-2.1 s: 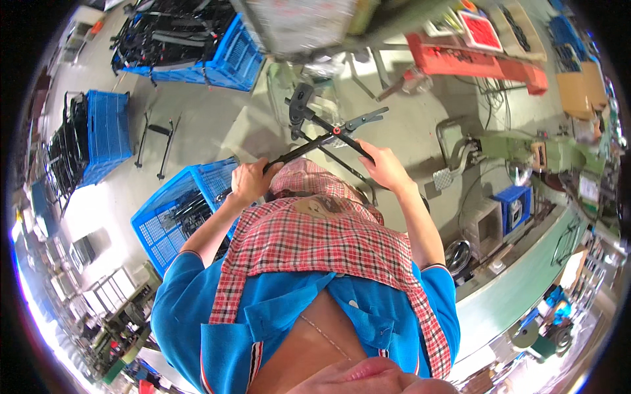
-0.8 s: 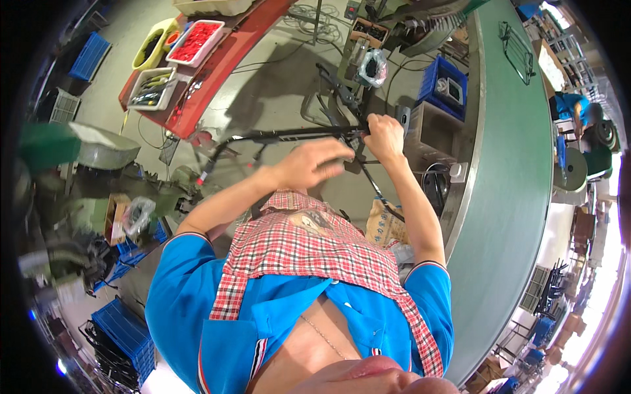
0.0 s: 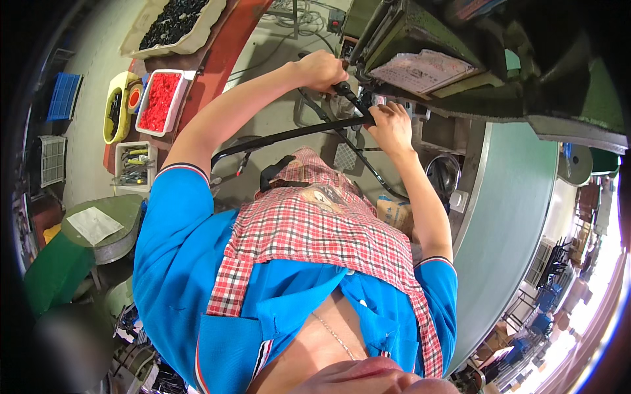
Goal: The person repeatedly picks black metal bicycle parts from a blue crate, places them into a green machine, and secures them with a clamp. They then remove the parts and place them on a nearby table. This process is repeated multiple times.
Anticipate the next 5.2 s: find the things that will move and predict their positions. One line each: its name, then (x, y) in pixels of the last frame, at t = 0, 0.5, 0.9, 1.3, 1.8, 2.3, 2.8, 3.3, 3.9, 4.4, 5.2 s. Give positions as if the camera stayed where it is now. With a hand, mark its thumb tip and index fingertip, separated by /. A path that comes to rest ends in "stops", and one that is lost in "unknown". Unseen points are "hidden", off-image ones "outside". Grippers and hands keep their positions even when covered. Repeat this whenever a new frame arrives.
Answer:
black folding tube frame assembly: (345, 123) (349, 118) (354, 131) (359, 136) (356, 129) (348, 114) (346, 113) (352, 100) (352, 96) (352, 105) (352, 106)
left hand: (332, 91)/(331, 79) (337, 88)/(333, 79) (347, 63)/(342, 58) (355, 58)/(354, 59) (363, 51)/(362, 48) (364, 104)/(362, 88) (330, 119)/(342, 92) (333, 104)/(344, 96) (335, 98)/(354, 89) (310, 109)/(322, 94) (310, 111)/(320, 97)
right hand: (371, 125)/(375, 115) (369, 117)/(374, 110) (374, 128)/(375, 115) (378, 135)/(377, 119) (366, 128)/(370, 111) (365, 117)/(370, 108) (360, 117)/(367, 102) (364, 107)/(364, 93) (363, 100)/(363, 88) (381, 141)/(387, 128) (385, 137)/(388, 131)

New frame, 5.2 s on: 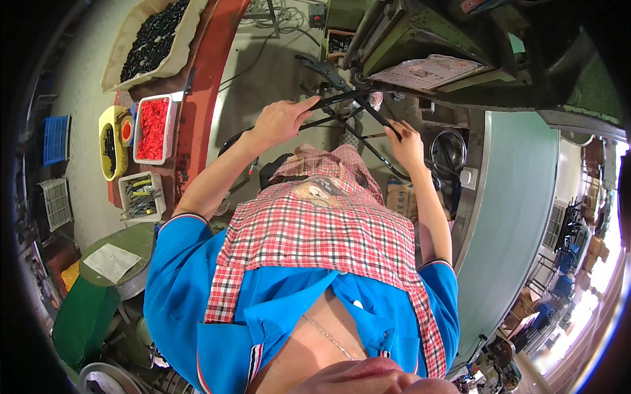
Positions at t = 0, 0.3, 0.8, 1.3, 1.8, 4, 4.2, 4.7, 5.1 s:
black folding tube frame assembly: (350, 100) (350, 98) (373, 165) (530, 298) (529, 191) stops
left hand: (309, 114)/(316, 98) (307, 112)/(316, 96) (321, 182)/(319, 172) (508, 261)/(527, 267) (399, 209)/(407, 204) (342, 110)/(343, 111) (306, 109)/(309, 111) (259, 188)/(264, 187) (206, 283)/(206, 280)
right hand: (388, 128)/(391, 122) (388, 128)/(392, 124) (402, 204)/(405, 189) (506, 324)/(515, 326) (445, 222)/(453, 211) (365, 107)/(363, 110) (375, 92)/(373, 91) (373, 85)/(368, 81) (375, 54)/(381, 53)

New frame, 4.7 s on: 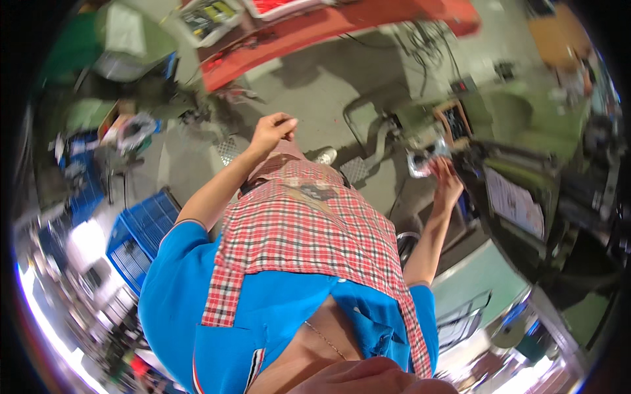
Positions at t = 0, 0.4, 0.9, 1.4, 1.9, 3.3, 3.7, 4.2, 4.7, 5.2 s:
black U-shaped tube with plastic end brackets: outside outside outside outside outside (334, 386) (154, 282) (149, 254) (138, 245) (144, 237)
left hand: (295, 121)/(296, 124) (167, 131)/(170, 129) (97, 166)/(99, 166) (114, 166)/(109, 164) (250, 162)/(253, 163) (217, 250)/(216, 250) (179, 254)/(182, 252) (163, 273)/(167, 270) (135, 221)/(141, 226) (141, 214)/(145, 214)
right hand: (441, 163)/(440, 157) (463, 150)/(466, 154) (393, 152)/(405, 143) (333, 215)/(343, 207) (335, 311)/(341, 311) (313, 391)/(313, 392) (202, 279)/(218, 279) (168, 232)/(176, 233) (160, 245)/(164, 247) (164, 244)/(168, 248)

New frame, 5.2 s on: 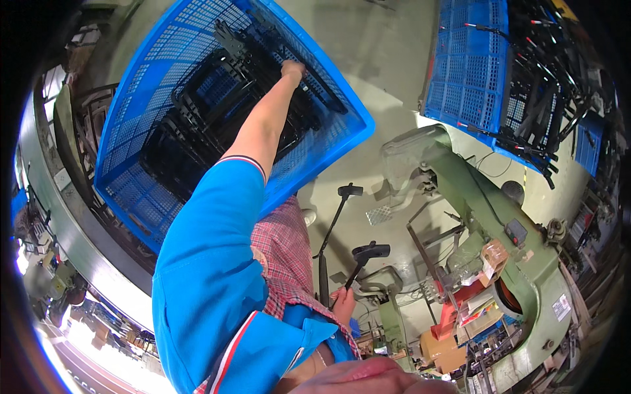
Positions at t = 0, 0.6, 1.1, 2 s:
black U-shaped tube with plastic end brackets: (347, 254) (360, 264) (389, 277) (432, 326)
black tube frame with flat hinge brackets: (291, 67) (276, 60) (350, 316) (436, 325)
left hand: (306, 64)/(303, 67) (281, 48)/(278, 52) (295, 328)/(296, 312) (421, 317)/(422, 307)
right hand: (343, 289)/(339, 294) (348, 289)/(344, 291) (381, 291)/(381, 293) (422, 328)/(425, 325)

